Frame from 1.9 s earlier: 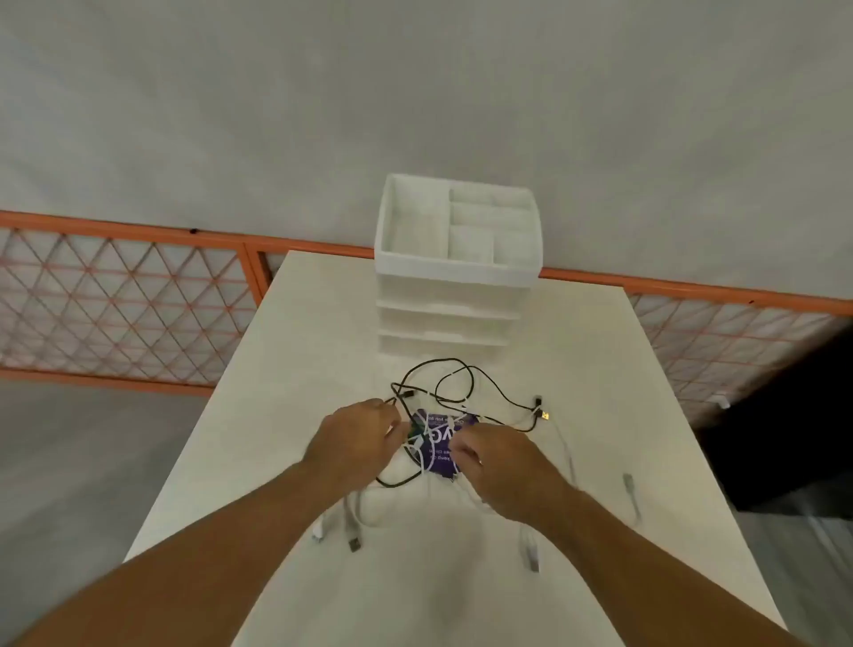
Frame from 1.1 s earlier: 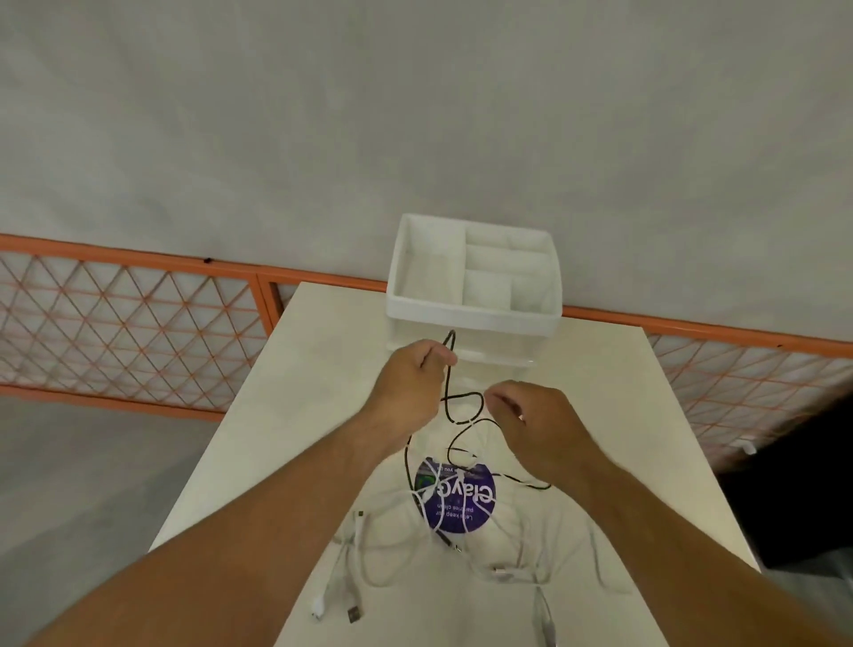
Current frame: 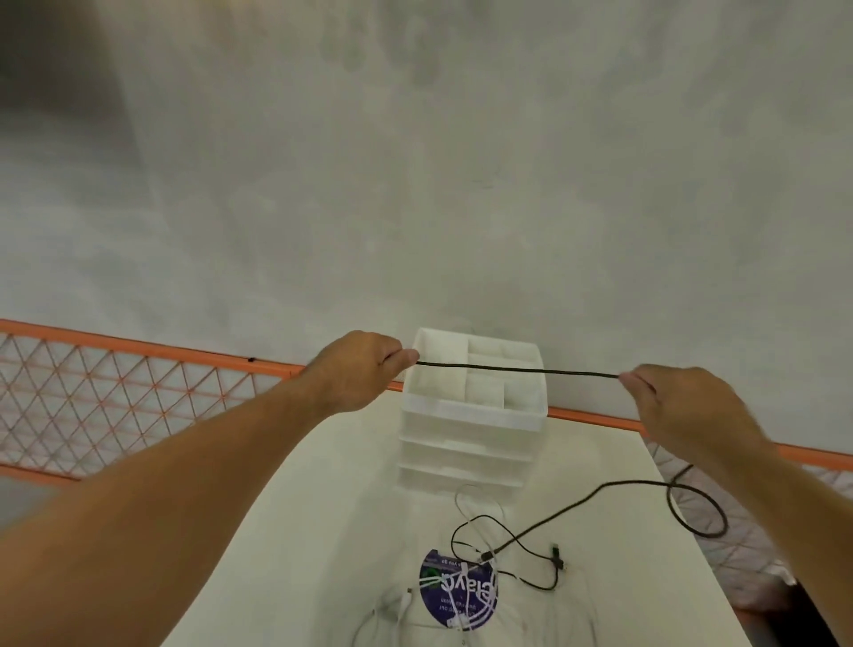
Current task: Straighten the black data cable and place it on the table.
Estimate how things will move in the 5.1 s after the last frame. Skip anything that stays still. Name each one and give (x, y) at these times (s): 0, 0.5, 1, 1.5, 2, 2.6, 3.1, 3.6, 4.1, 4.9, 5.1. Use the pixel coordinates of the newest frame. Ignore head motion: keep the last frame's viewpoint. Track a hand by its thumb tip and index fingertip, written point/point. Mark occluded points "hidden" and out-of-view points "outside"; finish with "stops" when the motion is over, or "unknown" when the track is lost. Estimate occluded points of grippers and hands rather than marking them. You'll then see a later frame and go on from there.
thick black data cable: (586, 374) (520, 457) (552, 486) (532, 355) (486, 337) (485, 346) (463, 334) (497, 370) (476, 361) (454, 340) (450, 342)
left hand: (413, 345)/(376, 375) (470, 363)/(456, 390) (454, 371)/(426, 384) (353, 328)/(327, 355) (351, 344)/(376, 370) (472, 308)/(443, 355) (380, 301)/(344, 337) (335, 322)/(329, 352) (466, 331)/(442, 379) (407, 303)/(377, 338) (392, 303)/(364, 338)
right hand: (630, 371)/(649, 408) (516, 378)/(506, 360) (472, 372)/(507, 408) (562, 349)/(592, 389) (506, 322)/(529, 357) (498, 321)/(525, 367) (544, 320)/(580, 364) (576, 309)/(608, 359) (490, 333)/(508, 377) (603, 331)/(628, 366) (619, 340)/(643, 375)

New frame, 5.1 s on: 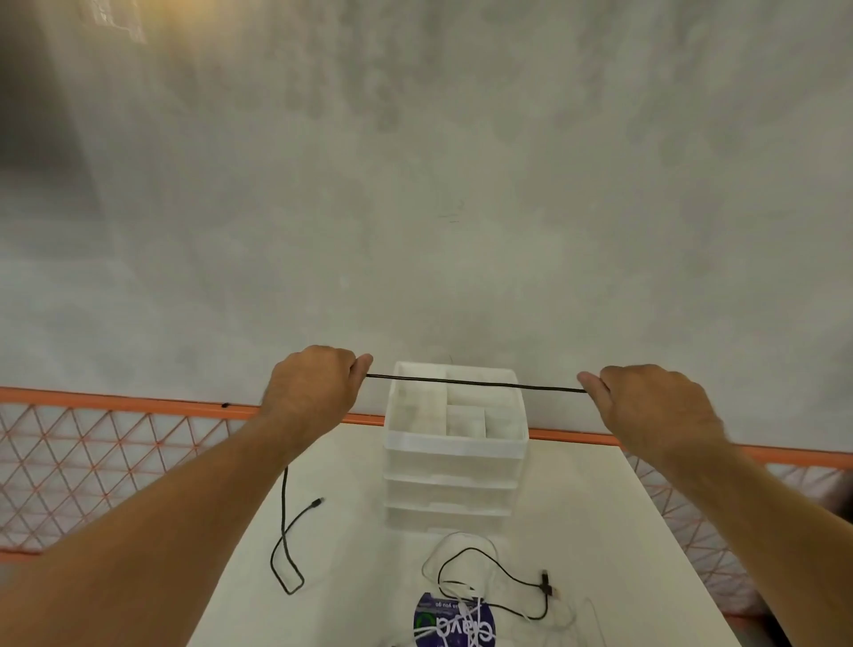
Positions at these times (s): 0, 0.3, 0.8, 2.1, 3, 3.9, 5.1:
thick black data cable: (426, 379) (429, 437) (377, 564) (472, 383) (450, 381) (453, 382) (529, 421)
left hand: (366, 345)/(340, 382) (396, 388)/(410, 412) (470, 403)/(455, 445) (462, 359)/(441, 396) (369, 354)/(341, 387) (441, 356)/(413, 386) (336, 346)/(308, 378)
right hand: (587, 366)/(613, 397) (557, 361)/(572, 407) (479, 415)/(495, 441) (491, 371)/(490, 415) (624, 371)/(644, 416) (477, 367)/(488, 405) (575, 427)/(583, 437)

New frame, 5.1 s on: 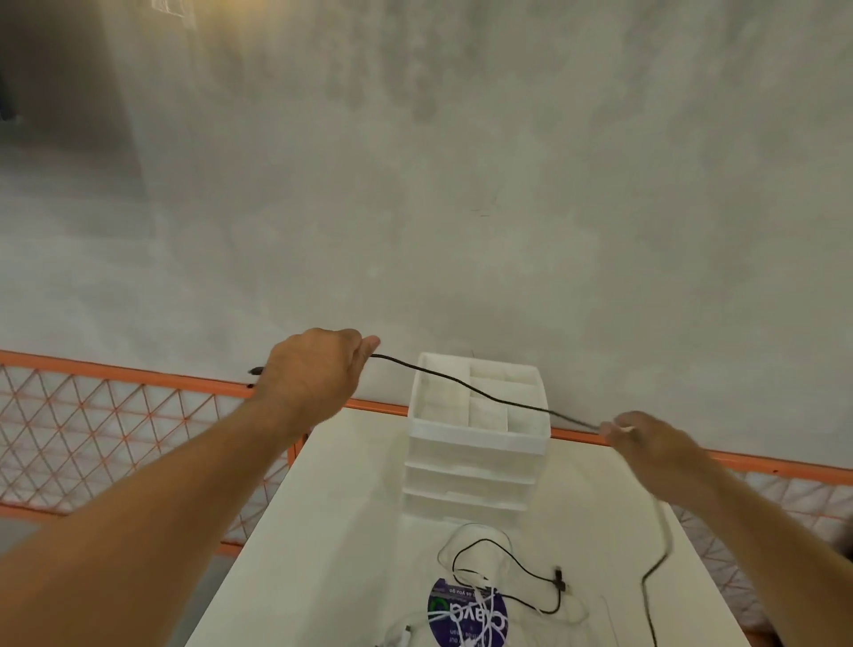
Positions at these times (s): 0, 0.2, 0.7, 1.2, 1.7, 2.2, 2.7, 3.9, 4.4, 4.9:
thick black data cable: (560, 415) (537, 496) (514, 494) (583, 531) (607, 547) (480, 557) outside outside outside outside
left hand: (373, 331)/(345, 360) (457, 334)/(425, 364) (485, 333)/(453, 375) (476, 365)/(439, 392) (444, 381)/(414, 398) (255, 512)/(234, 529) outside outside outside outside
right hand: (603, 425)/(609, 435) (518, 393)/(499, 394) (503, 370)/(496, 418) (504, 378)/(534, 425) (528, 391)/(566, 431) (548, 545)/(598, 582) outside outside outside outside

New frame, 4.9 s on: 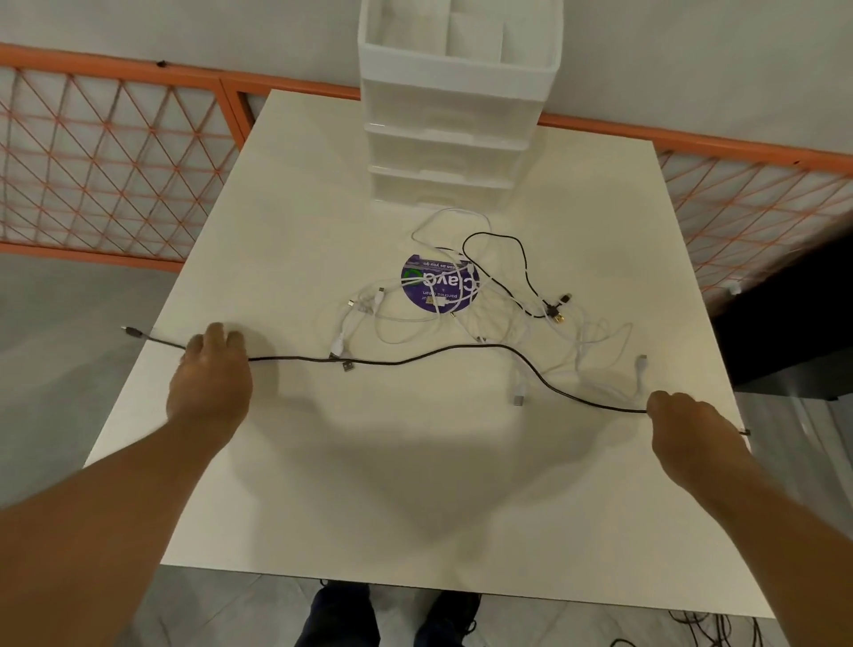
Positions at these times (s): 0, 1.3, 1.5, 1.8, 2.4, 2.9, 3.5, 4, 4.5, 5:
thick black data cable: (460, 347) (486, 356) (487, 365) (489, 359) (459, 356) (470, 376) (456, 407) (463, 403) (447, 421) (458, 425)
left hand: (215, 370)/(219, 357) (448, 382)/(446, 363) (431, 388)/(438, 380) (434, 384)/(435, 356) (280, 428)/(294, 404) (185, 419)/(207, 408) (142, 417)/(164, 392) (158, 373)/(155, 378) (154, 395)/(153, 379) (184, 396)/(202, 382)
right hand: (676, 420)/(661, 422) (677, 452)/(661, 440) (706, 468)/(684, 448) (694, 462)/(677, 443) (598, 432)/(592, 416) (417, 403)/(405, 385) (386, 439)/(360, 414) (369, 391)/(355, 381) (366, 397)/(357, 387) (388, 403)/(393, 399)

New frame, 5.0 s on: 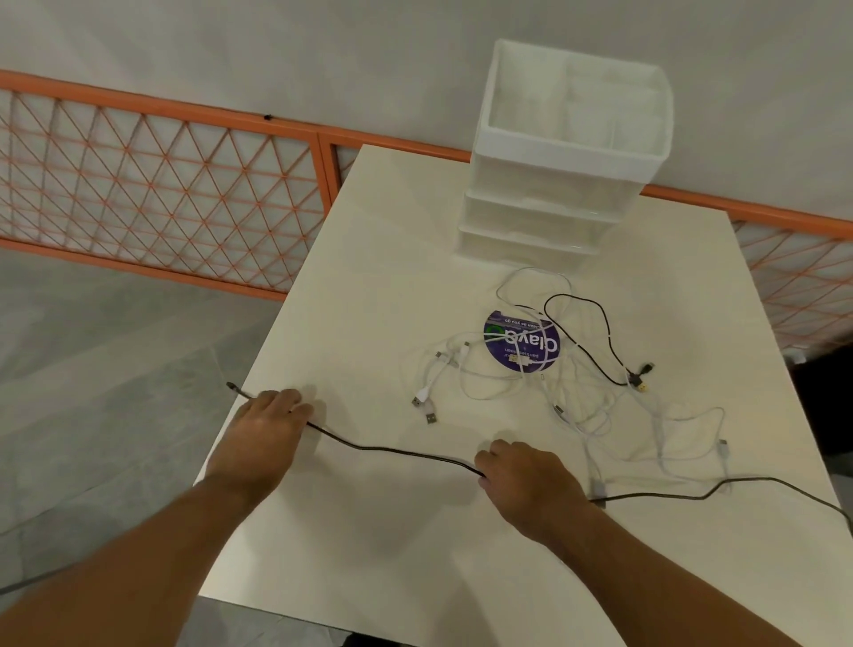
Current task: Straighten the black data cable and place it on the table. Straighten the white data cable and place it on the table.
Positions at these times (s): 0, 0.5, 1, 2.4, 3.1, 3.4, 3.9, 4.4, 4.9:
white data cable: (476, 364) (476, 364) (476, 364) (476, 320) (588, 169) (635, 54) (643, 69) (642, 54) (692, 24)
left hand: (278, 434)/(295, 422) (314, 432)/(314, 421) (434, 396)/(410, 401) (472, 305)/(465, 328) (629, 54)/(582, 134) outside/(600, 55) (665, 20)/(602, 50) outside/(489, 33) outside/(478, 13)
right hand: (479, 464)/(479, 458) (492, 473)/(493, 457) (521, 469)/(532, 458) (558, 353)/(559, 345) (609, 143)/(574, 170) (703, 0)/(731, 91) (721, 7)/(767, 82) (843, 4)/outside outside

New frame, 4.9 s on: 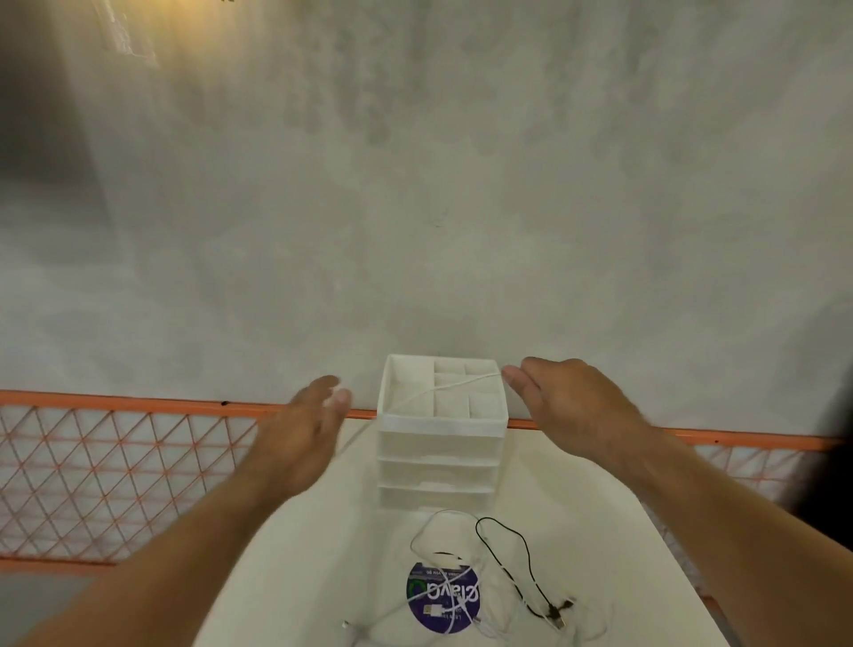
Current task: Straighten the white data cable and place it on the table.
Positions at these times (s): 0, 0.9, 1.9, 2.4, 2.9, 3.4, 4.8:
white data cable: (453, 384) (450, 407) (467, 391) (473, 396) (457, 373) (454, 381) (423, 420)
left hand: (339, 386)/(344, 386) (398, 383)/(357, 420) (451, 379)/(438, 413) (398, 384)/(380, 420) (440, 371)/(432, 403) (419, 373)/(400, 402) (379, 411)/(371, 436)
right hand: (508, 362)/(541, 398) (501, 398)/(533, 429) (487, 385)/(496, 406) (564, 393)/(571, 424) (481, 366)/(471, 390) (488, 368)/(516, 404) (461, 414)/(489, 454)

